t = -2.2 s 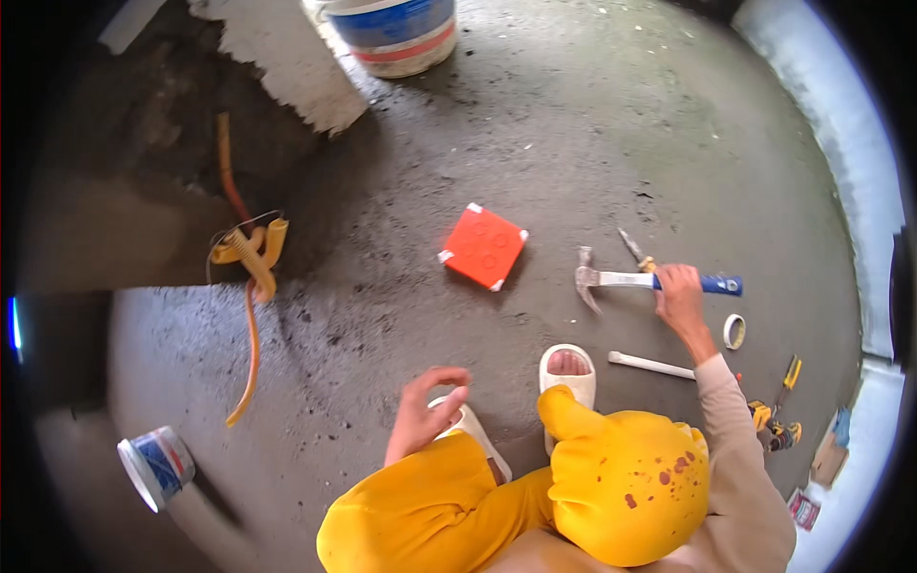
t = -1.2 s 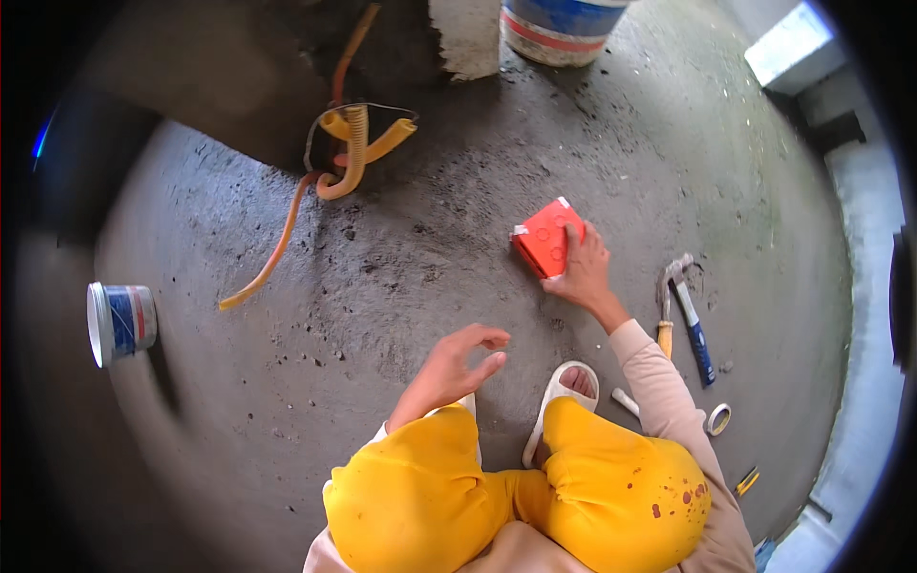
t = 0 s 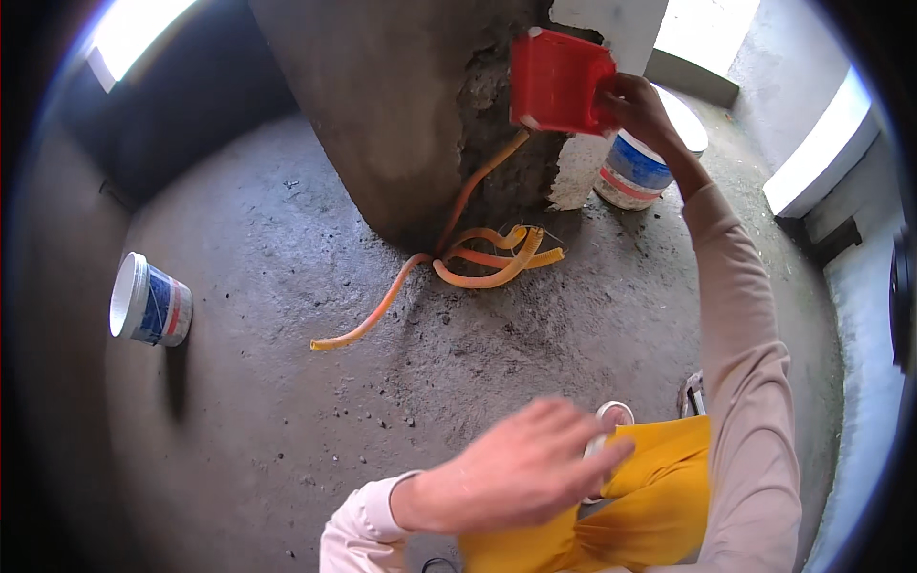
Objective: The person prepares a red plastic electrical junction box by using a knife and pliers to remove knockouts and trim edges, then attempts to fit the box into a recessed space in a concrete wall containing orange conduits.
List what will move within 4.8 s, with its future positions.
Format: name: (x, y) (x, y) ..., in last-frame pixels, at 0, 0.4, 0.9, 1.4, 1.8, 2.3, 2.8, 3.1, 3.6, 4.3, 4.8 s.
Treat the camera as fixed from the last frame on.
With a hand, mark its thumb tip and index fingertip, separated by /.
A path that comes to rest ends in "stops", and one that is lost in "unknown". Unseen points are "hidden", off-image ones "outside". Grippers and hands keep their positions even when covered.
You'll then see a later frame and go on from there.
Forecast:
red plastic junction box: (560, 83) (515, 80) (517, 75) (527, 73) (518, 58) (528, 56) (526, 55) (526, 56) (526, 56) (516, 70) (451, 272)
left hand: (585, 480)/(619, 434) (598, 453)/(611, 415) (567, 412)/(567, 382) (567, 417)/(569, 382) (568, 423)/(568, 386) (574, 429)/(574, 389) (574, 430)/(574, 390) (574, 430)/(574, 391) (574, 432)/(575, 390) (585, 388)/(579, 333) (456, 339)/(389, 293)
right hand: (597, 96)/(598, 95) (554, 78)/(555, 67) (547, 78)/(550, 72) (557, 81)/(562, 57) (558, 62)/(561, 56) (566, 60)/(569, 45) (565, 58)/(569, 45) (564, 60)/(568, 37) (566, 60)/(568, 40) (562, 65)/(565, 42) (470, 213)/(459, 203)

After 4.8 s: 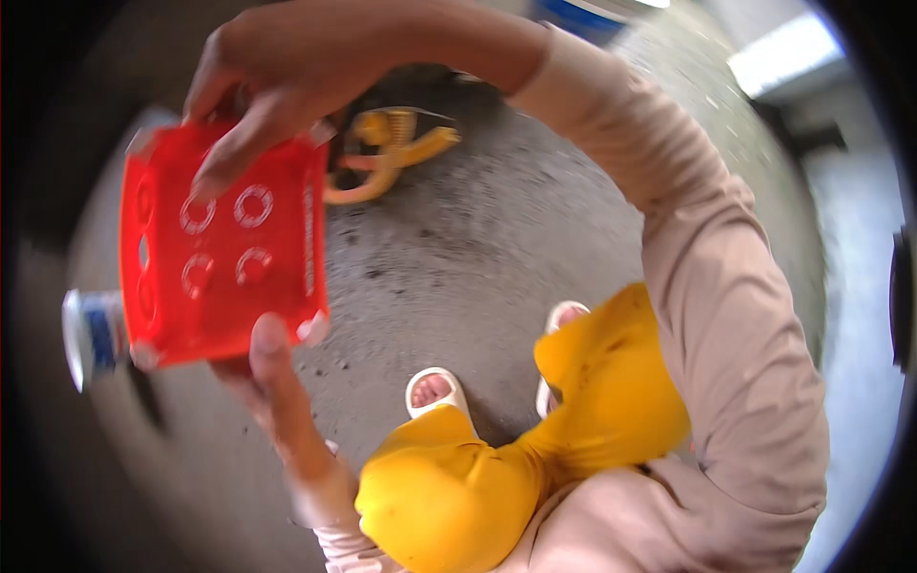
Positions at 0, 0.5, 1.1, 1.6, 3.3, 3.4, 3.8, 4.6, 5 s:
red plastic junction box: (225, 244) (627, 239) (636, 300) (686, 319) (586, 287) (562, 302) (561, 366) (598, 363) (604, 366)
knife with red and yellow handle: hidden hidden hidden hidden hidden hidden (634, 349) (639, 402) (639, 401)
left hand: (272, 326)/(211, 277) (592, 275)/(581, 228) (630, 304)/(620, 275) (679, 331)/(674, 297) (584, 284)/(563, 275) (543, 296)/(545, 299) (529, 345)/(551, 369) (583, 378)/(586, 353) (589, 380)/(594, 357)
right hand: (223, 149)/(223, 136) (791, 308)/(795, 288) (627, 447)/(629, 440) (720, 438)/(722, 433) unknown

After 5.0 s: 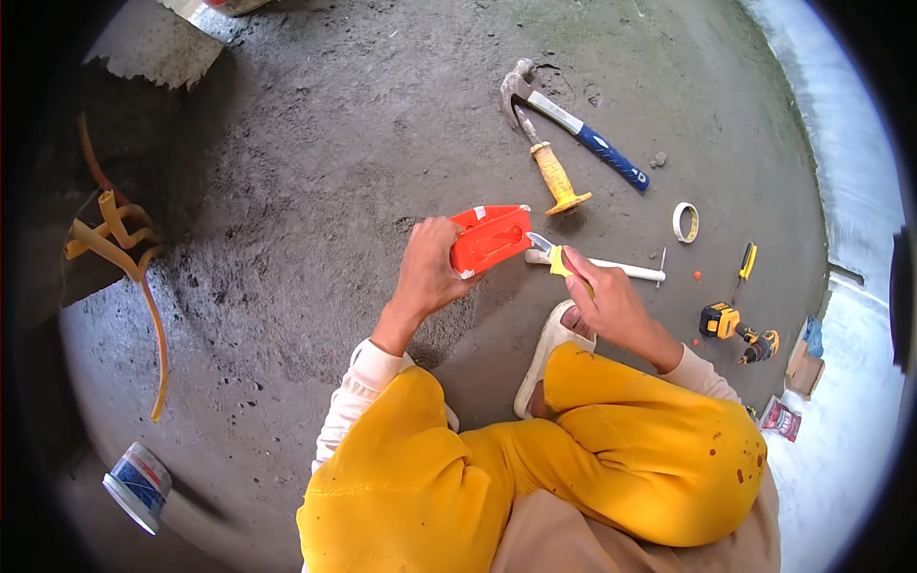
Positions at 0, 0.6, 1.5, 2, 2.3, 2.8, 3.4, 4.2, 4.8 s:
red plastic junction box: (489, 239) (489, 245) (483, 251) (482, 254) (484, 257) (487, 264) (487, 258) (501, 248) (503, 250)
knife with red and yellow handle: (563, 262) (559, 270) (560, 281) (555, 282) (552, 290) (551, 300) (580, 320) (570, 247) (569, 256)
left hand: (482, 265)/(462, 237) (488, 273)/(474, 249) (486, 280)/(472, 262) (490, 287)/(480, 272) (490, 296)/(485, 285) (491, 302)/(488, 295) (485, 287)/(468, 269) (484, 269)/(473, 241) (490, 271)/(477, 246)
right hand: (571, 281)/(566, 251) (565, 291)/(562, 263) (569, 301)/(564, 284) (563, 302)/(560, 289) (557, 308)/(553, 288) (551, 312)/(551, 306) (586, 310)/(576, 324) (593, 263)/(578, 238) (579, 269)/(568, 248)

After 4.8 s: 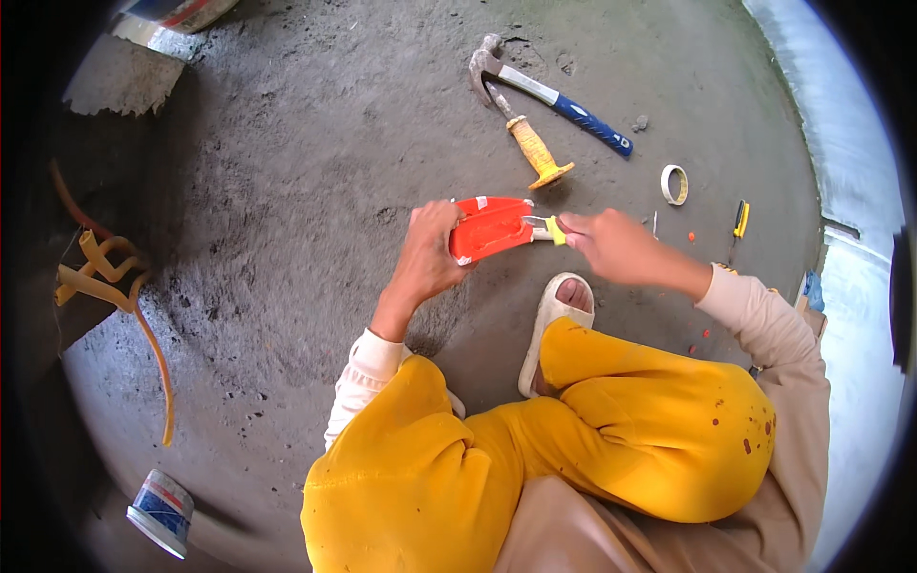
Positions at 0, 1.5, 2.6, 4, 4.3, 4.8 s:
knife with red and yellow handle: (559, 229) (590, 257) (537, 221) (533, 211) (537, 212) (543, 210)
left hand: (479, 251)/(463, 227) (495, 272)/(492, 258) (490, 264)/(473, 216) (487, 257)/(470, 214) (493, 256)/(475, 211) (506, 248)/(488, 206)
right hand: (570, 241)/(556, 221) (578, 243)/(574, 267) (557, 232)/(551, 221) (556, 222)/(541, 204) (559, 220)/(543, 204) (567, 219)/(545, 200)

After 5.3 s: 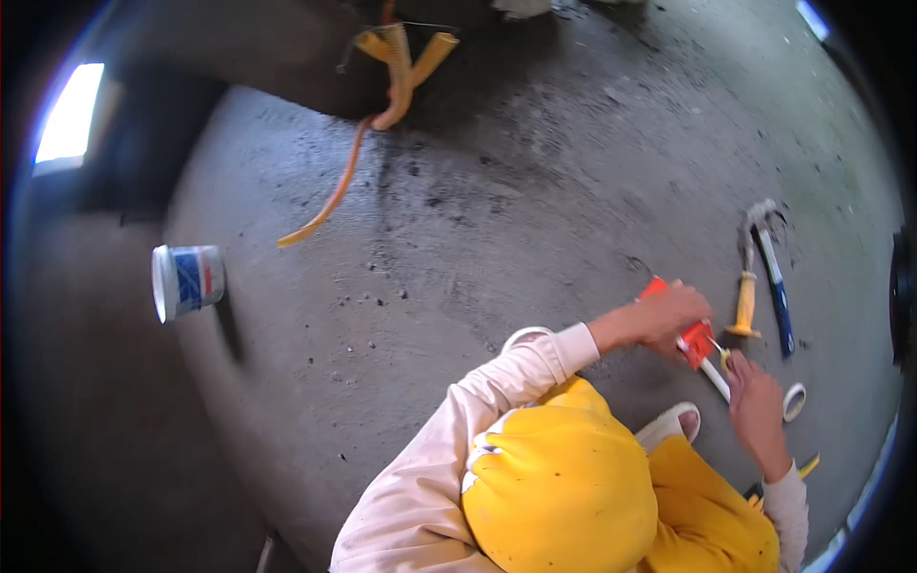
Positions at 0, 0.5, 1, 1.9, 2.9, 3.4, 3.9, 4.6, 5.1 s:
red plastic junction box: (688, 332) (681, 330) (673, 317) (676, 308) (675, 310) stops
knife with red and yellow handle: (728, 360) (711, 354) (728, 355) (701, 359) (701, 357) (707, 356) (700, 371) (692, 368) (689, 371)
left hand: (682, 358)/(699, 322) (667, 353)/(688, 317) (660, 340)/(668, 298) (656, 328)/(671, 294) (655, 330)/(675, 306) (649, 331)/(670, 312) stops
right hand: (734, 373)/(732, 352) (712, 383)/(719, 359) (733, 374)/(734, 362) (706, 378)/(707, 355) (711, 375)/(710, 358) (710, 376)/(715, 360) (702, 380)/(691, 375) (697, 376)/(683, 378) (694, 376)/(693, 381)

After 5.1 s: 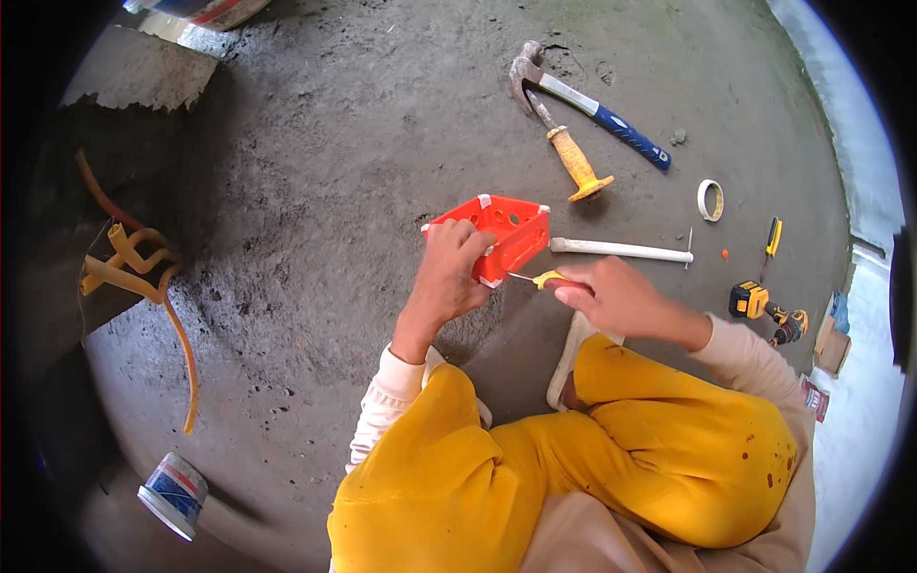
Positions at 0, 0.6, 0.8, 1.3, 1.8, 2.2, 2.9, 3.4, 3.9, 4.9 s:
red plastic junction box: (500, 236) (498, 239) (508, 233) (485, 232) (482, 228) (476, 227) (493, 234) stops
knife with red and yellow handle: (552, 281) (548, 285) (557, 276) (522, 267) (521, 264) (515, 258) (565, 279) (549, 286) (546, 283) (546, 293)
left hand: (492, 276)/(488, 242) (486, 276)/(493, 249) (495, 273)/(496, 242) (463, 264)/(469, 229) (463, 263)/(462, 229) (474, 256)/(460, 233) (487, 270)/(476, 245) (485, 272)/(480, 248) (488, 279)/(486, 258) (491, 272)/(484, 248)
right hand: (557, 284)/(567, 283) (554, 293)/(563, 303) (557, 288)/(554, 283) (532, 288)/(547, 270) (534, 284)/(551, 267) (536, 277)/(547, 269) (570, 299)/(578, 298) (556, 294)/(561, 299) (552, 295)/(564, 301) (557, 297)/(567, 327)

